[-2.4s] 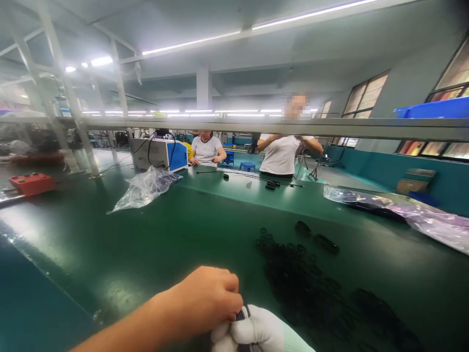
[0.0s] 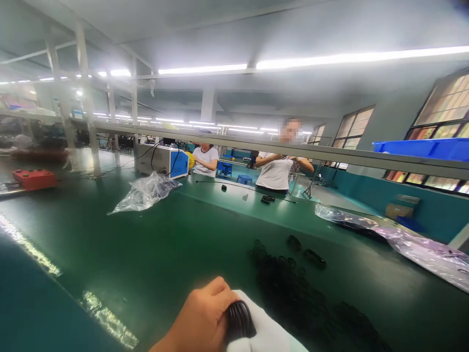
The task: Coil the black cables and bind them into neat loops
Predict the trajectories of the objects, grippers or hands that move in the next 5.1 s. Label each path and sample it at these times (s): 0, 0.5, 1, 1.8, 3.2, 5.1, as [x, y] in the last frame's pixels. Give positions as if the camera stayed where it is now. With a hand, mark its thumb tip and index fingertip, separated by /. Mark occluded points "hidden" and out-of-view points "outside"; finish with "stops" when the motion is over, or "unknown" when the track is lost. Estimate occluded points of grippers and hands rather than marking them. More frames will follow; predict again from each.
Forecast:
coiled black cable: [239, 322] [243, 320] [238, 319] [246, 314] [236, 330] [248, 316]
left hand: [226, 309]/[241, 315] [229, 301]/[237, 289] [225, 304]/[225, 302] [226, 323]/[231, 309] [219, 310]/[229, 310] outside/[249, 316]
right hand: [229, 337]/[228, 329] [239, 321]/[221, 312] [227, 329]/[219, 323] [238, 302]/[225, 305] [228, 332]/[218, 329] [236, 324]/[233, 286]

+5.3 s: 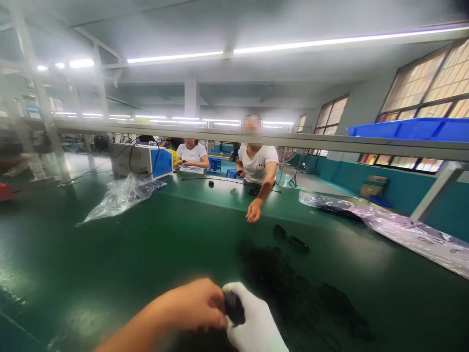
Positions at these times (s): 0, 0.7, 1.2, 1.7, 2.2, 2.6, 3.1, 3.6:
coiled black cable: [234, 307] [246, 307] [230, 309] [226, 306] [226, 311] [232, 308] [223, 305] [228, 310]
left hand: [221, 330]/[228, 328] [230, 292]/[240, 273] [231, 285]/[229, 279] [228, 305]/[222, 311] [212, 299]/[230, 293] [218, 296]/[230, 274] [210, 298]/[224, 279] [216, 291]/[223, 277]
right hand: [227, 326]/[222, 296] [240, 339]/[226, 296] [230, 306]/[220, 294] [224, 329]/[217, 302] [228, 336]/[215, 299] [241, 300]/[217, 298] [228, 323]/[217, 302] [235, 307]/[218, 300]

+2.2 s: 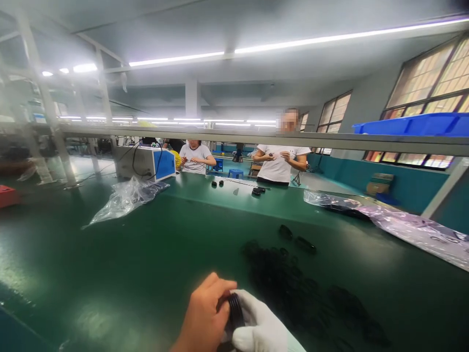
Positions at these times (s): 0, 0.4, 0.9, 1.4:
left hand: [220, 302]/[238, 296] [226, 300]/[238, 277] [218, 301]/[232, 282] [223, 294]/[231, 280]
right hand: [239, 341]/[224, 302] [250, 303]/[226, 301] [238, 328]/[226, 306] [245, 312]/[226, 304]

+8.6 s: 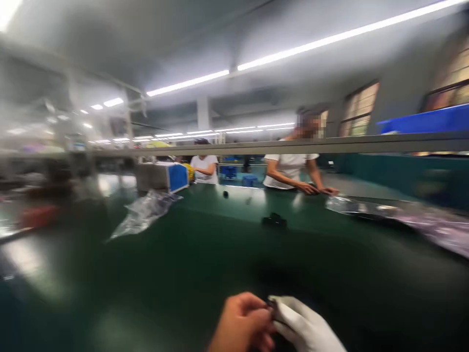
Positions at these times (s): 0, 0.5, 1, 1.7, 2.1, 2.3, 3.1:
small black elastic band: [271, 310] [275, 332] hidden hidden [420, 345] [418, 346] [411, 341]
right hand: [287, 304]/[281, 306] [284, 311]/[284, 328] outside outside [432, 351]/outside outside outside

